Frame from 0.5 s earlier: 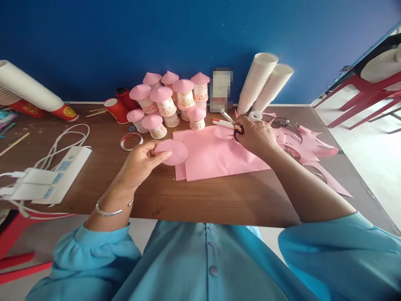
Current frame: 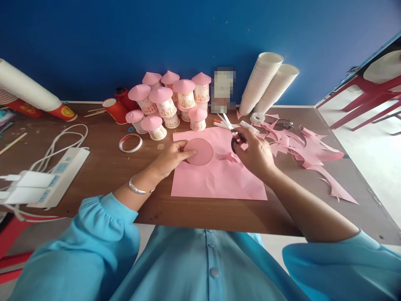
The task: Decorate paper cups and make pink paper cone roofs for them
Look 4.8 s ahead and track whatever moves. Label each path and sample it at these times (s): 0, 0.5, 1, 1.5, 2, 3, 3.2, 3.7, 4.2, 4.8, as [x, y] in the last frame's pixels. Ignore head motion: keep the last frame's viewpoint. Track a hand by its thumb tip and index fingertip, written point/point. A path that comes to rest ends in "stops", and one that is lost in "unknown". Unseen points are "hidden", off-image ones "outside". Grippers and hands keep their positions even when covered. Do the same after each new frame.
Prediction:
black-handled scissors: [233, 134] [234, 133] [232, 139] [228, 140] [227, 138] [232, 138] [235, 136] [228, 142] [229, 144] [228, 151]
pink paper circle: [198, 151] [209, 145] [203, 146] [213, 150] [208, 143] [215, 146] [216, 145] [210, 146] [202, 136] [201, 134]
left hand: [200, 151]/[195, 151] [209, 144]/[206, 147] [204, 143]/[201, 144] [216, 148]/[210, 149] [209, 143]/[207, 145] [205, 146]/[210, 137] [200, 132]/[209, 139] [212, 146]/[210, 149] [202, 135]/[201, 140] [202, 133]/[198, 141]
right hand: [236, 145]/[232, 133] [230, 141]/[232, 129] [228, 147]/[232, 138] [221, 148]/[223, 143] [223, 146]/[223, 142] [226, 147]/[226, 141] [227, 144]/[230, 139] [221, 149]/[223, 143] [224, 151]/[224, 144] [224, 159]/[220, 153]

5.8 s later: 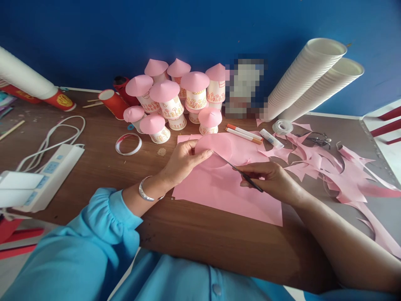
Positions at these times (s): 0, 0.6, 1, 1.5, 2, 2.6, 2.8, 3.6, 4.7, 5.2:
left hand: [216, 150]/[214, 154] [216, 151]/[214, 152] [215, 150]/[215, 150] [215, 150]/[213, 152] [215, 150]/[211, 154] [214, 150]/[212, 154] [214, 150]/[212, 154] [214, 150]/[215, 152] [212, 150]/[215, 145] [211, 148]/[213, 145]

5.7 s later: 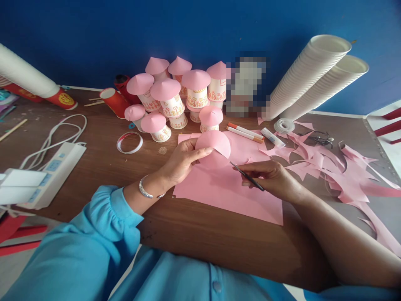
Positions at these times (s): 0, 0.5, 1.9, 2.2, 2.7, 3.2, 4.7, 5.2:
black-handled scissors: [241, 171] [243, 173] [242, 173] [242, 169] [240, 167] [246, 171] hidden [259, 170]
pink paper circle: [213, 148] [212, 146] [214, 149] [209, 144] [213, 147] [217, 150] [223, 174] [222, 177]
left hand: [214, 149]/[217, 147] [212, 147]/[215, 143] [214, 150]/[216, 150] [210, 144]/[213, 144] [214, 149]/[215, 143] [217, 152]/[217, 149] [229, 173]/[216, 180] [235, 183]/[221, 182]
right hand: [239, 181]/[230, 169] [243, 180]/[231, 170] [240, 180]/[231, 170] [240, 175]/[237, 165] [250, 173]/[241, 160] [241, 168]/[238, 160] [228, 171]/[235, 175] [230, 172]/[231, 164]

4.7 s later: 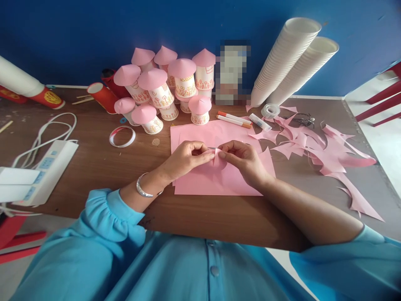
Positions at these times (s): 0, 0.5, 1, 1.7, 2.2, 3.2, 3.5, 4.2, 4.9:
black-handled scissors: hidden [243, 145] [243, 145] [243, 145] [243, 145] [243, 145] [243, 145] [231, 149] [249, 145]
pink paper circle: [213, 156] [216, 158] [213, 157] [216, 154] [219, 152] [219, 152] [208, 148] [196, 151] [200, 159]
large pink paper sheet: [221, 169] [221, 169] [221, 169] [221, 169] [221, 169] [221, 169] [221, 169] [221, 169] [224, 162]
left hand: [218, 154]/[208, 163] [224, 162]/[212, 164] [218, 160]/[210, 166] [216, 161]/[217, 156] [215, 163]/[216, 158] [212, 155]/[214, 158] [205, 145]/[200, 151] [203, 147]/[199, 151] [203, 155]/[198, 149]
right hand: [217, 151]/[224, 157] [218, 153]/[221, 147] [216, 157]/[223, 164] [221, 155]/[225, 161] [218, 157]/[221, 163] [222, 153]/[226, 162] [218, 162]/[216, 148] [222, 159]/[218, 158] [257, 147]/[254, 150]

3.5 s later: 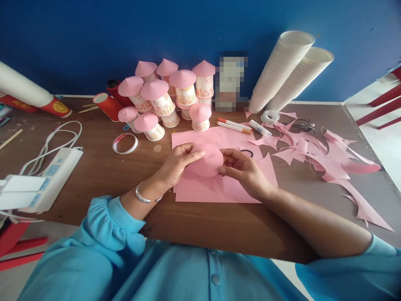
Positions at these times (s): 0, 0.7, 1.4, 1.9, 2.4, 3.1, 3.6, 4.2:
black-handled scissors: [244, 153] [230, 157] [248, 154] [260, 162] stops
pink paper circle: [206, 160] [195, 162] [199, 168] [197, 163] stops
large pink paper sheet: [222, 176] [222, 176] [224, 168] [220, 169] stops
white glue stick: [260, 129] [260, 129] [260, 129] [256, 122] [220, 144] [211, 154] [212, 154] [263, 114]
clear glue cap: hidden hidden hidden hidden [213, 155] [202, 160] [202, 159] [184, 158]
left hand: [205, 152]/[201, 158] [203, 155]/[199, 158] [204, 162]/[199, 155] [199, 161]/[197, 147] [206, 163]/[202, 153] [207, 165]/[202, 163] [206, 164]/[201, 162] [194, 158]/[188, 162]
right hand: [218, 170]/[216, 156] [222, 165]/[219, 164] [258, 153]/[254, 156] [259, 126]/[256, 123] [220, 148]/[221, 130] [213, 156]/[212, 153] [215, 155]/[213, 152] [262, 120]/[264, 118]

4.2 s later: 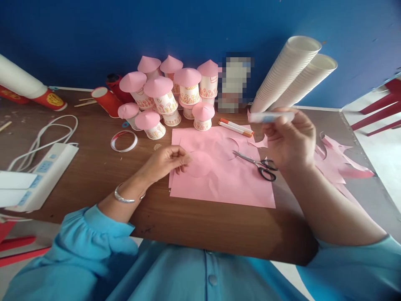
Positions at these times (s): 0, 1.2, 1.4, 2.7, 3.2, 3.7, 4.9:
white glue stick: [272, 117] [212, 163] [212, 160] [211, 160] [222, 150] [211, 158] [230, 142]
clear glue cap: [187, 158] [196, 139] stops
left hand: [197, 158]/[190, 163] [215, 168]/[212, 162] [213, 165]/[209, 159] [213, 167]/[209, 159] [204, 169]/[202, 159] [207, 161]/[203, 161] [199, 171]/[198, 170]
right hand: [269, 123]/[271, 121] [223, 152]/[228, 177] [229, 150]/[216, 155] [220, 164]/[213, 155] [233, 145]/[227, 153] [220, 158]/[218, 158] [228, 145]/[231, 141]

